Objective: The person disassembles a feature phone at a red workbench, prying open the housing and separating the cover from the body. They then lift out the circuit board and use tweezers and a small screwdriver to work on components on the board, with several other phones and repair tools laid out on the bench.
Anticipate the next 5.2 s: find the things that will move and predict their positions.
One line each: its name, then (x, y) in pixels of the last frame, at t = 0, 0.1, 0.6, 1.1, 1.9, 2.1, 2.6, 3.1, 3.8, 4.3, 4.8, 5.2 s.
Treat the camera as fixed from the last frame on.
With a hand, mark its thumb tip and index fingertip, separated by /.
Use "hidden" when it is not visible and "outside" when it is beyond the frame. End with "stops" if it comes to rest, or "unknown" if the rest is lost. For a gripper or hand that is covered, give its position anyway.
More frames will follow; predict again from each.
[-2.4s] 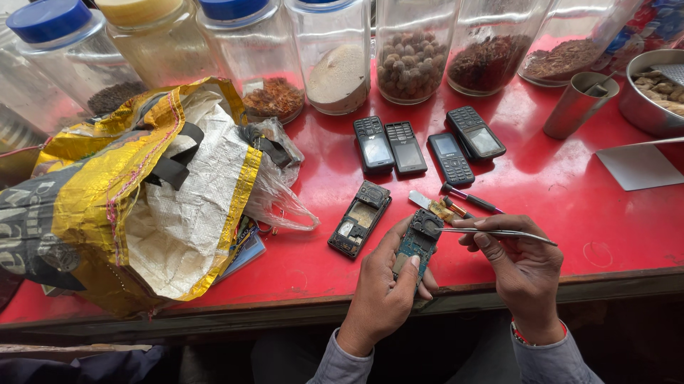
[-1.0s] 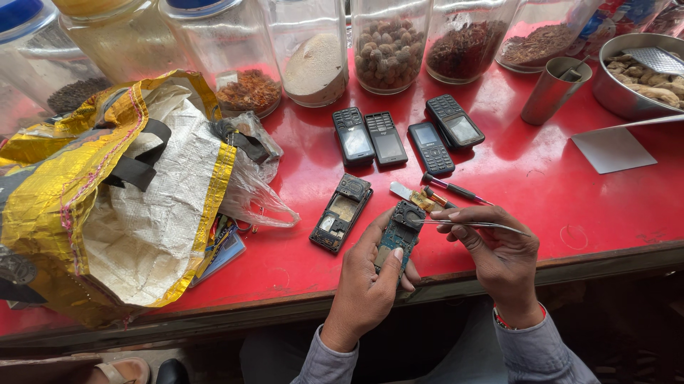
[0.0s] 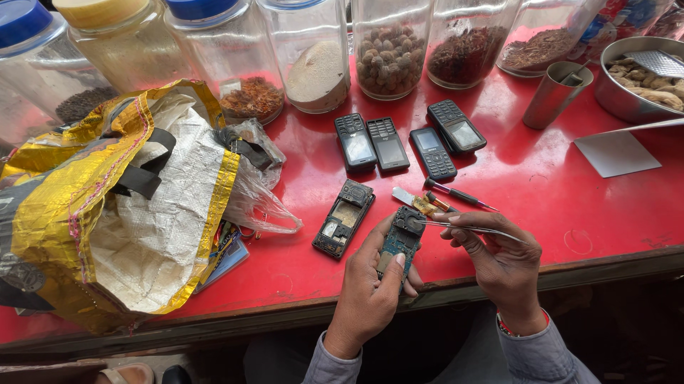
blue phone circuit board: (400, 242) (400, 242) (401, 242) (400, 243) (400, 243) (400, 243) (401, 243) (397, 243) (422, 244) (408, 249) stops
metal tweezers: (474, 227) (474, 227) (476, 228) (475, 230) (476, 230) (480, 228) (478, 231) (489, 221) (531, 187) (517, 185) (487, 194) (469, 207)
left hand: (401, 256)/(402, 213) (401, 256)/(402, 213) (401, 257)/(401, 213) (402, 256)/(403, 214) (402, 257)/(402, 213) (402, 257)/(401, 213) (401, 258)/(401, 214) (408, 261)/(402, 215) (424, 270)/(418, 225) (369, 234)/(330, 196) (352, 235)/(329, 216) (362, 243)/(342, 221)
right hand: (457, 232)/(454, 217) (457, 232)/(454, 217) (457, 234)/(454, 220) (458, 234)/(455, 219) (458, 235)/(455, 220) (462, 232)/(460, 219) (460, 232)/(458, 219) (477, 221)/(478, 213) (521, 192)/(526, 182) (508, 198)/(513, 188) (492, 208)/(497, 198) (479, 212)/(484, 203)

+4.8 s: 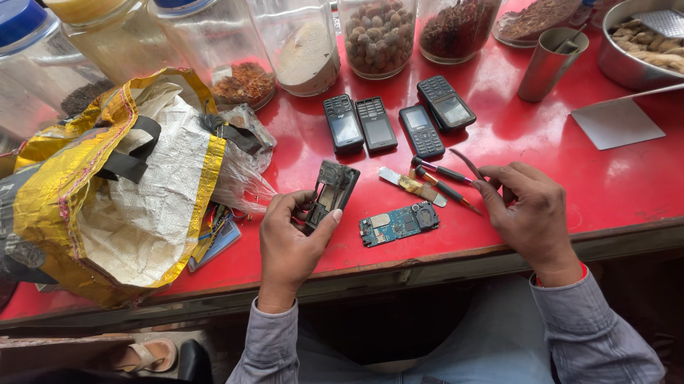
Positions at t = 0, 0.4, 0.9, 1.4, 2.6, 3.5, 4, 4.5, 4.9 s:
metal tweezers: (472, 169) (453, 184) (453, 193) stops
opened black phone housing: (330, 196) (335, 201) (322, 205) (323, 210) (328, 216) (328, 223) (331, 210) (351, 194) (354, 199)
left hand: (338, 214)/(316, 196) (346, 221)/(327, 200) (335, 225)/(325, 204) (332, 235)/(323, 207) (340, 242)/(319, 207) (336, 247)/(303, 197) (343, 233)/(310, 184) (360, 214)/(338, 188) (363, 227)/(342, 179)
right hand: (479, 183)/(484, 173) (466, 188)/(470, 178) (353, 246)/(349, 215) (353, 246)/(341, 203) (356, 253)/(345, 208) (358, 256)/(349, 211) (368, 232)/(352, 210) (362, 234)/(371, 185) (364, 245)/(368, 199)

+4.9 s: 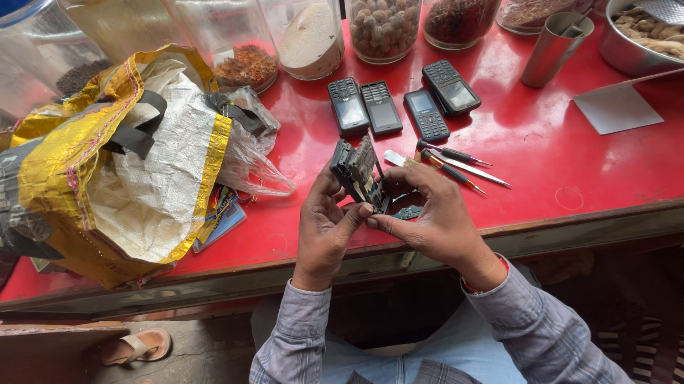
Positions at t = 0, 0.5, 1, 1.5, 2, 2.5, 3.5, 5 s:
opened black phone housing: (361, 178) (354, 181) (353, 182) (352, 182) (335, 178) (330, 177) (343, 190) (345, 189)
purple and black screwdriver: (452, 154) (452, 154) (452, 154) (452, 154) (452, 154) (455, 153) (444, 182) (415, 179)
left hand: (371, 206)/(350, 158) (364, 209)/(356, 175) (360, 209)/(354, 181) (359, 206)/(359, 179) (338, 196)/(333, 170) (335, 192)/(322, 166) (359, 210)/(318, 162) (360, 208)/(313, 153)
right hand: (372, 223)/(376, 177) (369, 225)/(372, 181) (371, 220)/(372, 177) (373, 221)/(374, 177) (375, 219)/(368, 177) (486, 162)/(480, 149) (432, 189)/(438, 172) (402, 200)/(440, 135)

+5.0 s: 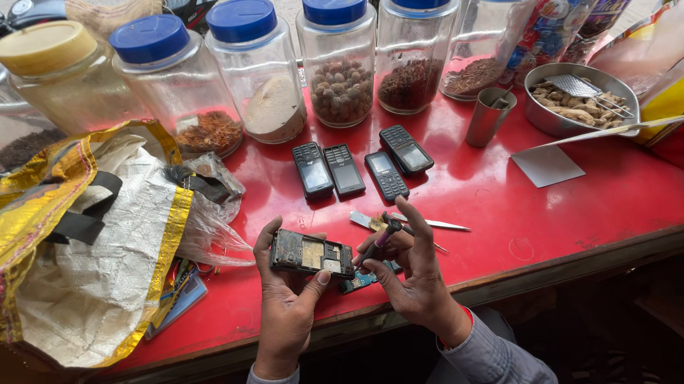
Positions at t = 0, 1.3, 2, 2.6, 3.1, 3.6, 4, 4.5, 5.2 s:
opened black phone housing: (312, 255) (317, 261) (316, 260) (318, 261) (318, 263) (314, 264) (313, 267) (290, 252) (299, 252)
purple and black screwdriver: (378, 242) (385, 257) (384, 258) (387, 260) (386, 265) (431, 247) (420, 246) (426, 230) (422, 229)
left hand: (327, 273)/(278, 221) (333, 278)/(289, 226) (330, 278)/(287, 226) (333, 279)/(291, 225) (334, 280)/(290, 226) (326, 283)/(284, 226) (321, 287)/(278, 225) (294, 257)/(274, 218) (361, 294)/(348, 259)
right hand: (368, 264)/(398, 203) (372, 277)/(390, 231) (376, 284)/(400, 231) (373, 284)/(400, 233) (378, 281)/(401, 237) (416, 256)/(464, 223) (408, 258)/(451, 224) (412, 237)/(456, 206) (409, 237)/(451, 206)

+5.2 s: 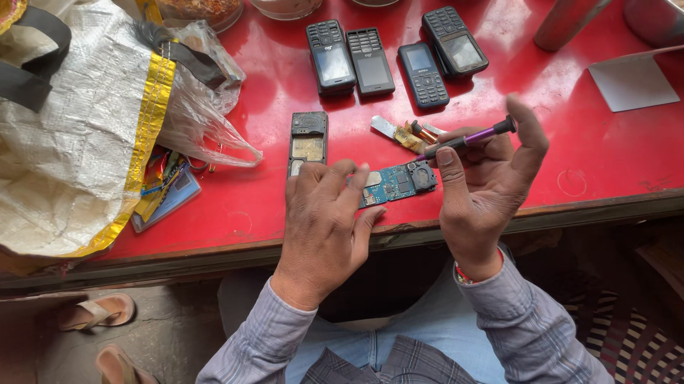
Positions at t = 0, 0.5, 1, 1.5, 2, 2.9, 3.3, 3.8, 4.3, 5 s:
purple and black screwdriver: (464, 141) (451, 191) (416, 186) (412, 186) stops
left hand: (375, 210)/(365, 168) (379, 222)/(369, 192) (379, 222)/(372, 193) stops
right hand: (445, 149)/(512, 112) (443, 195)/(469, 190) (426, 200)/(425, 183) (422, 197)/(421, 182) (421, 198)/(418, 186) (420, 201)/(419, 188) (422, 202)/(422, 189) (421, 202)/(419, 190) stops

